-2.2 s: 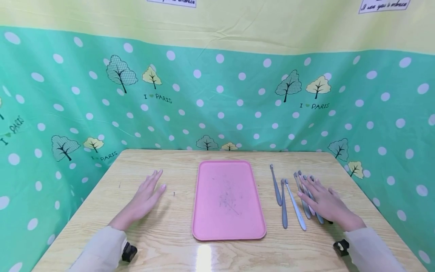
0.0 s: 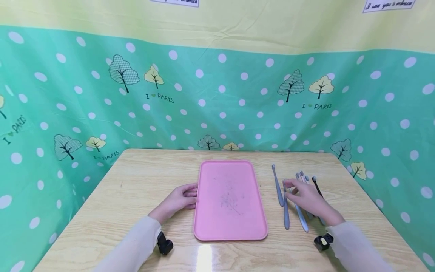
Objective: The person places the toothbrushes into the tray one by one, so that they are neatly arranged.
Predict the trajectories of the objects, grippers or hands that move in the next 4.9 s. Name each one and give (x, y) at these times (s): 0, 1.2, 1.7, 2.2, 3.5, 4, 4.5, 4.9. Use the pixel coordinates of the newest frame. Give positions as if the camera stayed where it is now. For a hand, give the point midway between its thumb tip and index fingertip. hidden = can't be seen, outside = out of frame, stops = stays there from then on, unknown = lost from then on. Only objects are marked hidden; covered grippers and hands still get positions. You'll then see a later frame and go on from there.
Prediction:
gray toothbrush: (278, 186) (276, 186) (271, 186) (266, 179) (218, 190) (208, 193) (205, 195) (204, 194)
right hand: (283, 188) (275, 193) (274, 198) (268, 193) (217, 204) (206, 209) (202, 208) (200, 207)

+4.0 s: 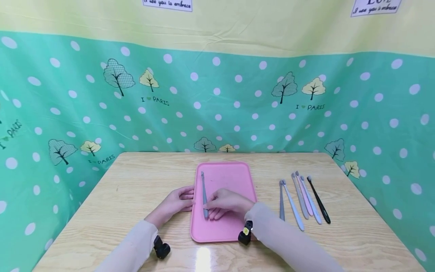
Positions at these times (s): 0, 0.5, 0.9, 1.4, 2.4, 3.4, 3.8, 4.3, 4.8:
right hand: (202, 210) (199, 209) (197, 209) (197, 206) (199, 205) (225, 201) (242, 200) (260, 204) (277, 207)

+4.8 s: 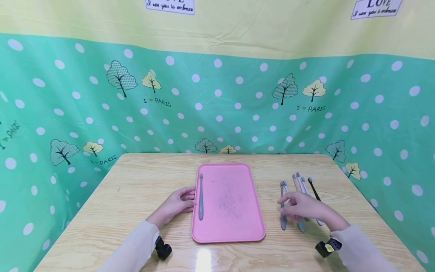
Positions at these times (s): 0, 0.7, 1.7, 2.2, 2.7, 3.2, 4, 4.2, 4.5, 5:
gray toothbrush: (283, 206) (284, 206) (279, 205) (277, 204) (273, 199) (263, 194) (240, 194) (235, 195) (226, 197) (216, 197)
right hand: (278, 208) (282, 214) (277, 217) (276, 216) (272, 210) (263, 205) (240, 208) (235, 209) (227, 210) (216, 210)

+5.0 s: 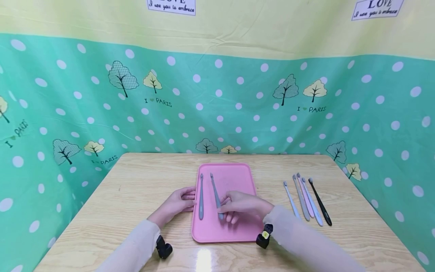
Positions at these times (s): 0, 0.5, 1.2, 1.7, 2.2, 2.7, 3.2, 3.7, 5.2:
gray toothbrush: (217, 196) (211, 198) (208, 197) stops
right hand: (216, 210) (209, 211) (205, 212) (204, 211) (205, 210) (204, 210) (205, 210) (211, 206) (255, 207)

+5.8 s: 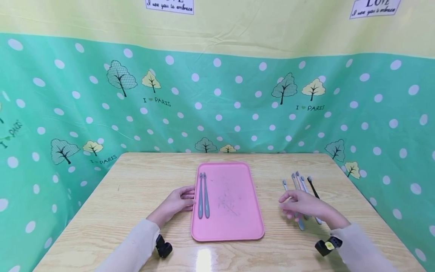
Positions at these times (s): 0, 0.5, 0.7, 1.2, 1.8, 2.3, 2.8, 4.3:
light blue toothbrush: (292, 200) (292, 200) (293, 205) (293, 205) (287, 204) (285, 202) (275, 197) (226, 195)
right hand: (279, 206) (293, 212) (295, 214) (295, 215) (289, 215) (286, 212) (277, 207) (224, 206)

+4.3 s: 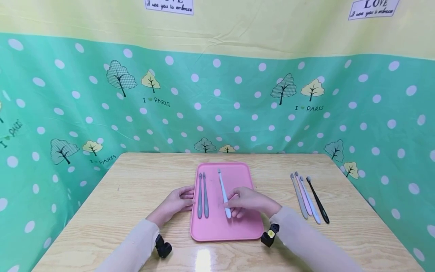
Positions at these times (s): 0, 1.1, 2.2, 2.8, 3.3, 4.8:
light blue toothbrush: (224, 194) (213, 196) stops
right hand: (224, 206) (211, 208) (210, 204) (210, 204) (211, 204) (235, 201)

